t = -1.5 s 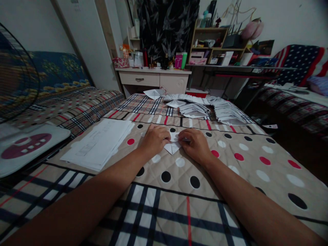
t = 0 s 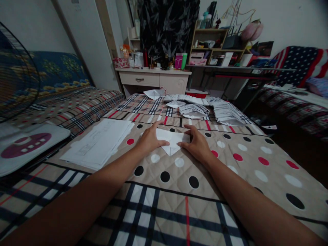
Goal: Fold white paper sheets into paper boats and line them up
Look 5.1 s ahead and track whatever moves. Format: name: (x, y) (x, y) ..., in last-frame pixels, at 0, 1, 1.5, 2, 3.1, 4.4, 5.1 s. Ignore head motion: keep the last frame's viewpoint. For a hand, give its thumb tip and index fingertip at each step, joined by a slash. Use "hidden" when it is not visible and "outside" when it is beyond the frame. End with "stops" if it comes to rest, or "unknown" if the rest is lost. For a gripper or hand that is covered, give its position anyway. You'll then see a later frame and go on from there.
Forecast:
folded white paper sheet: (172, 141) (177, 145) (175, 146) (171, 143) (181, 129) (179, 125) (179, 127)
left hand: (168, 143)/(163, 122) (175, 140)/(172, 136) (178, 139)/(171, 136) (166, 120)/(166, 134) (178, 133)/(172, 130) (165, 133)/(168, 122) (167, 127)/(165, 129)
right hand: (180, 143)/(184, 126) (179, 145)/(177, 146) (171, 145)/(174, 149) (171, 143)/(173, 146) (182, 131)/(185, 132) (193, 136)/(191, 122) (193, 129)/(192, 129)

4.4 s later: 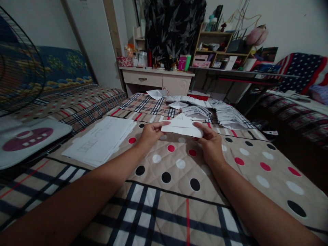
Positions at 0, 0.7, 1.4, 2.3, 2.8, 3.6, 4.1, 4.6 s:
folded white paper sheet: (182, 126) (182, 128) (178, 146) (177, 149) (177, 150) (177, 149) (178, 134) (180, 135)
left hand: (168, 134)/(170, 123) (170, 128)/(168, 129) (170, 143)/(165, 140) (163, 141)/(168, 143) (163, 143)/(167, 146) (171, 147)/(166, 142) (174, 132)/(170, 132) (167, 132)/(171, 135)
right hand: (196, 138)/(194, 123) (196, 130)/(195, 131) (186, 145)/(189, 141) (194, 146)/(183, 146) (193, 147)/(183, 147) (185, 146)/(190, 144) (191, 136)/(193, 140) (191, 137)/(190, 140)

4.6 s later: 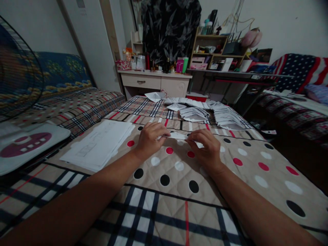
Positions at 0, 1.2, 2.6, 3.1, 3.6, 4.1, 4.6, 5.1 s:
folded white paper sheet: (178, 137) (174, 152) (174, 154) (174, 154) (174, 149) (174, 148) (175, 143) (171, 147)
left hand: (165, 135)/(169, 137) (170, 155)/(170, 145) (164, 147)/(167, 150) (172, 153)/(169, 146) (173, 149)/(173, 140) (174, 146)/(177, 140) (172, 136)/(169, 127) (176, 140)/(174, 137)
right hand: (189, 138)/(188, 142) (179, 155)/(181, 148) (190, 150)/(179, 151) (180, 152)/(181, 147) (181, 144)/(186, 146) (178, 147)/(178, 144) (181, 143)/(180, 145) (176, 147)/(177, 147)

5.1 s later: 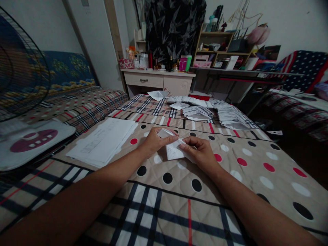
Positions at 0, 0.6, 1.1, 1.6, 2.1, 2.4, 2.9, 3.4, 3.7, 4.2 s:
folded white paper sheet: (174, 146) (178, 145) (179, 146) (179, 148) (181, 152) (182, 152) (182, 152) (182, 150) (182, 149) (174, 149)
left hand: (179, 139)/(177, 135) (174, 141)/(175, 135) (172, 141)/(173, 136) (174, 139)/(172, 139) (180, 143)/(176, 144) (180, 143)/(176, 144) (180, 142)/(177, 143) (182, 139)/(179, 138) (183, 137)/(181, 140) (174, 126)/(173, 129)
right hand: (180, 145)/(180, 146) (185, 143)/(182, 143) (185, 141)/(183, 142) (185, 141)/(183, 143) (179, 144)/(179, 145) (180, 143)/(180, 146) (182, 143)/(180, 146) (183, 142)/(182, 144) (185, 142)/(183, 143) (177, 145)/(179, 151)

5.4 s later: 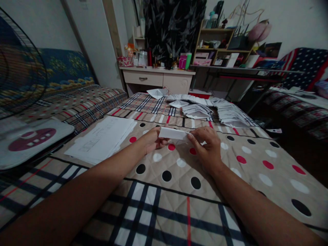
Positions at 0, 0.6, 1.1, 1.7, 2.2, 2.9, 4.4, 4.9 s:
folded white paper sheet: (174, 135) (177, 136) (181, 140) (182, 131) (174, 133) (175, 137) (190, 140) (183, 143)
left hand: (169, 127)/(173, 132) (173, 130)/(172, 126) (181, 140)/(178, 141) (156, 117)/(155, 126) (180, 134)/(175, 134) (175, 128)/(174, 132) (176, 142)/(188, 140) (173, 146)/(178, 144)
right hand: (189, 135)/(189, 137) (189, 135)/(189, 137) (185, 140)/(184, 142) (193, 132)/(192, 138) (185, 135)/(183, 136) (181, 138)/(181, 146) (190, 137)/(188, 137) (186, 138)/(184, 134)

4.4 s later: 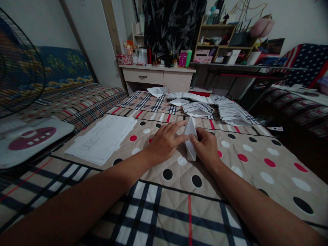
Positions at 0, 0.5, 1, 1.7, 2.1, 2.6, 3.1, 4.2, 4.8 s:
folded white paper sheet: (191, 138) (183, 141) (182, 132) (180, 137) (180, 137) (183, 140) (183, 141) (178, 142) (180, 139)
left hand: (177, 140)/(189, 138) (174, 144)/(179, 142) (178, 142)/(180, 144) (183, 141)/(182, 133) (180, 141)/(180, 129) (178, 135)/(180, 134) (177, 135)/(180, 136) (180, 132)/(178, 134) (181, 135)/(178, 136)
right hand: (191, 136)/(189, 136) (187, 137)/(184, 133) (190, 133)/(191, 126) (186, 134)/(184, 142) (182, 136)/(183, 140) (185, 133)/(183, 145) (183, 135)/(188, 146) (180, 138)/(179, 139) (186, 135)/(186, 135)

